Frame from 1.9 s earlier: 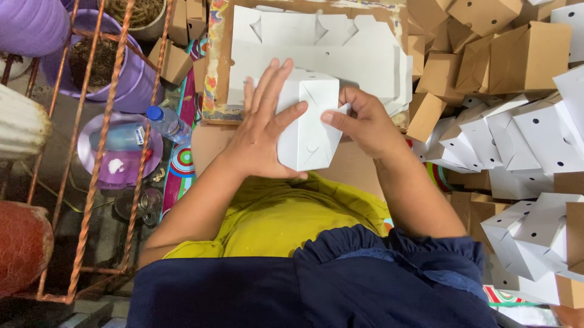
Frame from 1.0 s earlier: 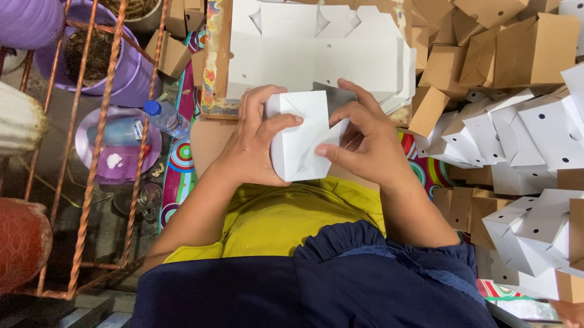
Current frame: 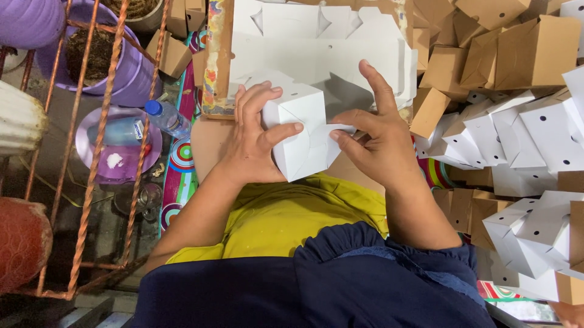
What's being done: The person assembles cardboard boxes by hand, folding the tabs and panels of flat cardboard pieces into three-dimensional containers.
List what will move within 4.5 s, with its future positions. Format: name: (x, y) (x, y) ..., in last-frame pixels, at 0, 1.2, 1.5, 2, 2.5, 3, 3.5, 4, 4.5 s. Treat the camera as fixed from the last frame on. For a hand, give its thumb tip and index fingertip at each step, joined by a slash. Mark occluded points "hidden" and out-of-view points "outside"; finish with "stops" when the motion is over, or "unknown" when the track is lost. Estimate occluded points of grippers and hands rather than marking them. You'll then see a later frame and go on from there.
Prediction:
white folded cardboard box: (301, 130) (313, 97) (309, 100) (338, 117) (316, 123) (317, 119) (324, 106) (308, 125) (301, 136)
left hand: (315, 171)/(302, 127) (321, 182)/(263, 90) (305, 148)/(256, 112) (323, 190)/(289, 126) (290, 162)/(285, 103) (298, 152)/(293, 91) (290, 118)/(290, 91) (265, 122)/(277, 109) (297, 152)/(279, 82)
right hand: (334, 127)/(336, 126) (302, 171)/(326, 108) (314, 166)/(341, 118) (332, 146)/(347, 102) (331, 145)/(356, 89) (331, 133)/(351, 92) (312, 134)/(342, 89) (328, 159)/(354, 98) (308, 169)/(338, 104)

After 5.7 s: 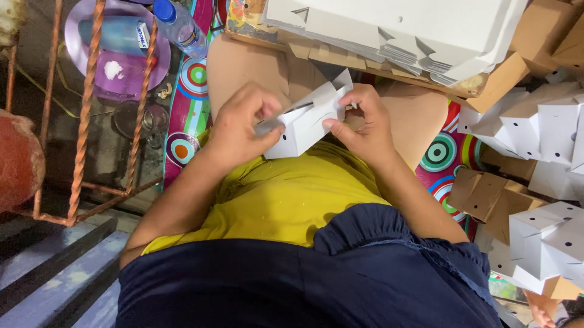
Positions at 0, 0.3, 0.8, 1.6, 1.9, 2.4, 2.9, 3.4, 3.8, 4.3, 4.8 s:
white folded cardboard box: (304, 123) (301, 125) (294, 121) (290, 116) (291, 118) (293, 121) (287, 113) (288, 118) (284, 119) (283, 122) (278, 124)
left hand: (283, 127)/(280, 108) (274, 125)/(290, 110) (260, 118)/(279, 91) (249, 92)/(257, 93) (269, 102)/(258, 95) (268, 118)/(273, 96) (273, 104)/(264, 83) (279, 106)/(266, 92) (274, 110)/(271, 98) (269, 108)/(271, 96) (265, 101)/(280, 86)
right hand: (326, 120)/(344, 103) (321, 127)/(328, 99) (324, 131)/(331, 119) (324, 110)/(332, 117) (318, 110)/(327, 117) (313, 109)/(321, 113) (307, 110)/(314, 112) (302, 111)/(309, 113) (307, 111)/(307, 114) (313, 106)/(302, 87) (312, 118)/(299, 82)

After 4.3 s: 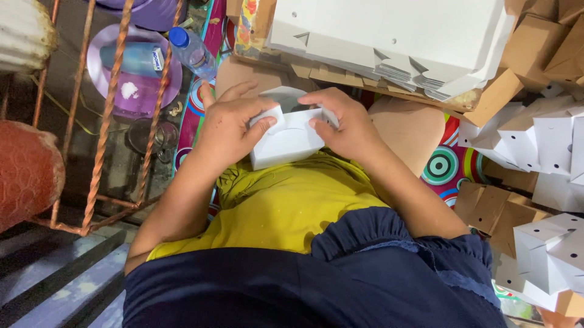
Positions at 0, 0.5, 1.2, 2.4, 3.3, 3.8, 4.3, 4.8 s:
white folded cardboard box: (285, 132) (281, 133) (277, 125) (294, 140) (297, 139) (299, 109) (303, 134) (300, 133)
left hand: (272, 119)/(274, 108) (268, 113)/(282, 99) (257, 106)/(265, 96) (273, 159)/(304, 108) (280, 157)/(303, 119) (309, 153)/(292, 90) (298, 180)/(305, 114) (302, 176)/(309, 110)
right hand: (313, 117)/(303, 99) (313, 128)/(300, 95) (309, 112)/(314, 108) (310, 128)/(307, 132) (309, 133)/(307, 127) (323, 120)/(316, 126) (343, 119)/(324, 111) (319, 134)/(318, 128)

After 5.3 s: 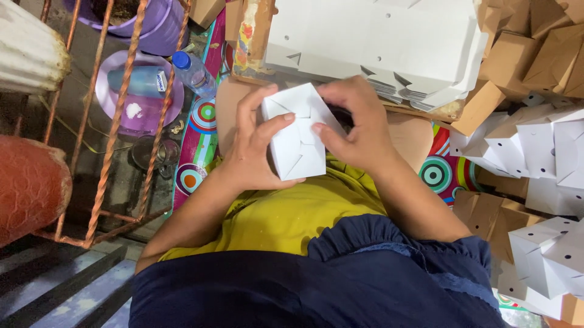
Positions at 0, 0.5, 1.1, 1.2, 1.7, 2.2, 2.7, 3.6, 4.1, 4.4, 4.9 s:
white folded cardboard box: (295, 132) (304, 124) (307, 134) (309, 136) (333, 133) (326, 126) (517, 21) hidden hidden hidden hidden
left hand: (307, 177)/(293, 117) (325, 170)/(300, 118) (293, 128)/(278, 70) (297, 118)/(290, 74) (286, 103)/(296, 89) (279, 102)/(290, 90) (256, 123)/(288, 135) (255, 117)/(289, 121) (280, 110)/(282, 99) (265, 3)/outside (269, 23)/(275, 7)
right hand: (314, 124)/(320, 88) (313, 131)/(331, 72) (315, 156)/(333, 76) (314, 146)/(333, 77) (349, 145)/(368, 88) (353, 155)/(377, 99) (529, 72)/(494, 63) outside (494, 147)/(497, 154) (386, 135)/(397, 147) (400, 132)/(406, 146)

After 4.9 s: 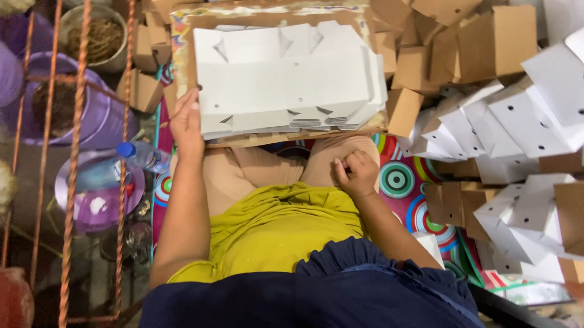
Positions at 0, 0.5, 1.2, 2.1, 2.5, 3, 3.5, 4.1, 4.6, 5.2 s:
left hand: (195, 105)/(197, 92) (198, 105)/(199, 90) (209, 108)/(211, 97) (208, 120)/(211, 106) (198, 120)/(205, 106) (207, 115)/(208, 98) (208, 115)/(198, 97) (207, 106)/(200, 93) (205, 111)/(197, 96) (205, 113)/(201, 110)
right hand: (336, 158)/(346, 168) (363, 144)/(366, 147) (366, 109)/(391, 80) (372, 135)/(389, 123) (283, 149)/(295, 128) (287, 181)/(305, 181) (362, 70)/(356, 64) (374, 67)/(375, 45) (378, 54)/(376, 54) (376, 61)/(382, 46)

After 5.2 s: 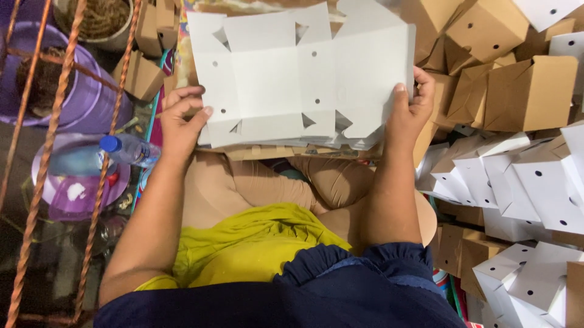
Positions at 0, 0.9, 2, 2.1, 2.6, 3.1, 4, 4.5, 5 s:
white die-cut cardboard box blank: (301, 77) (320, 76) (323, 96) (323, 96) (322, 92) (314, 90) (314, 87) (303, 80) (305, 75)
left hand: (210, 110)/(207, 106) (253, 95)/(249, 104) (308, 127)/(287, 132) (311, 133)/(298, 119) (282, 117)/(270, 126) (274, 110)/(267, 122) (295, 127)/(282, 134) (299, 123)/(289, 122) (300, 121)/(299, 122)
right hand: (403, 84)/(412, 70) (325, 129)/(337, 111) (317, 123)/(315, 130) (320, 126)/(314, 132) (374, 120)/(393, 79) (369, 103)/(362, 88) (334, 118)/(331, 115) (317, 121)/(315, 128) (311, 120)/(310, 124)

